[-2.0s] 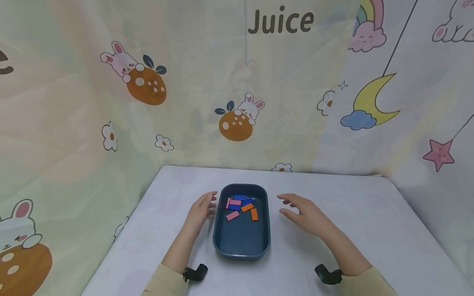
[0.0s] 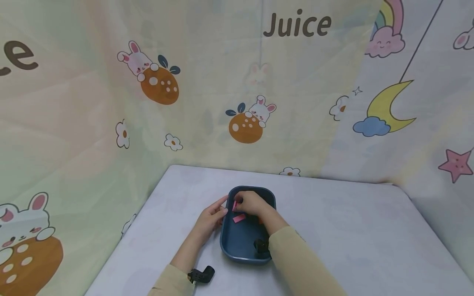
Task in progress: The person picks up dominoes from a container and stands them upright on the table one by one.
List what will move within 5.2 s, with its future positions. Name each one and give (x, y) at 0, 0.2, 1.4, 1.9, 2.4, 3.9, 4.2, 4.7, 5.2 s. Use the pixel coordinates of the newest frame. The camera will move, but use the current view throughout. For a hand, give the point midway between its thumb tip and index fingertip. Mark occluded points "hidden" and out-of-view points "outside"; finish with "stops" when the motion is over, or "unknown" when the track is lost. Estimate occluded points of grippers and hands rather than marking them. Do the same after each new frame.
pink domino: (235, 205) (235, 205) (281, 188) (295, 211) (297, 216) stops
right hand: (235, 205) (234, 207) (280, 190) (297, 212) (298, 217) (283, 198) (259, 195) (235, 208) (233, 217)

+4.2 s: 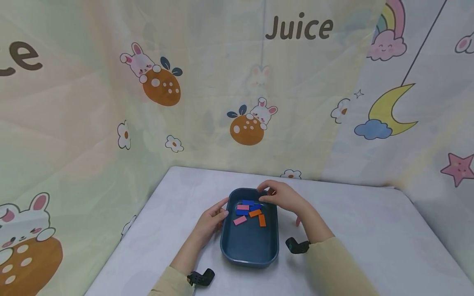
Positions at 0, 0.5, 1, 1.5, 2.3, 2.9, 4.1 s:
pink domino: (240, 220) (240, 220) (240, 220) (236, 222) (237, 213) (271, 202) (307, 218)
right hand: (260, 197) (236, 210) (233, 219) (236, 224) (237, 215) (272, 202) (311, 218)

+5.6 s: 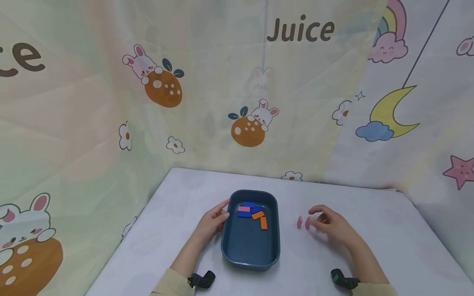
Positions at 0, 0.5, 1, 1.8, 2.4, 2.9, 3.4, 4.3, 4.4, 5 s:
pink domino: (244, 209) (244, 209) (244, 209) (244, 209) (241, 211) (242, 213) (241, 207) (287, 197) (294, 199) (315, 213)
right hand: (312, 218) (294, 200) (265, 197) (240, 204) (239, 212) (240, 214) (240, 209) (288, 195) (296, 198) (318, 212)

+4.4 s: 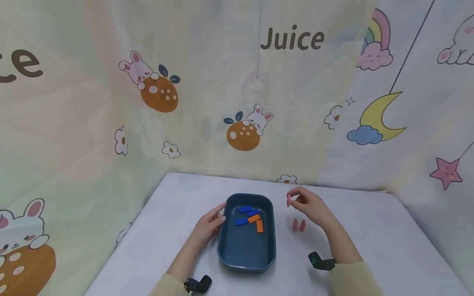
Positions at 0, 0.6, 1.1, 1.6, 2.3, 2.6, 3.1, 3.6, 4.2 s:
pink domino: (288, 201) (309, 215) (310, 224) stops
right hand: (290, 200) (312, 213) (314, 223) (314, 224) (314, 221) (314, 215) (289, 200) (259, 200) (236, 212)

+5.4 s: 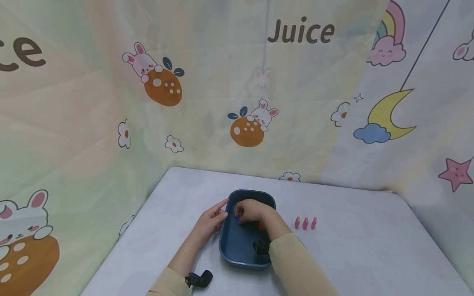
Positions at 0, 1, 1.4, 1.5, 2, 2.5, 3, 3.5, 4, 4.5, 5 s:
blue domino: (239, 218) (245, 204) (275, 199) (286, 200) (324, 212) (323, 220) stops
right hand: (238, 221) (248, 203) (278, 198) (289, 200) (328, 210) (328, 217) (326, 221) (327, 222) (328, 218) (309, 200) (267, 197)

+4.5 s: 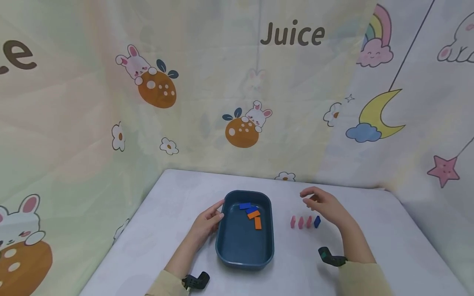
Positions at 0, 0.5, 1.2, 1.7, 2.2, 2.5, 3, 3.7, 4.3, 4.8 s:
blue domino: (244, 206) (244, 206) (243, 207) (242, 208) (243, 209) (242, 207) (244, 202) (254, 196) (268, 194) (296, 198)
right hand: (304, 199) (262, 197) (239, 207) (240, 211) (242, 213) (241, 210) (241, 204) (254, 197) (269, 195) (298, 197)

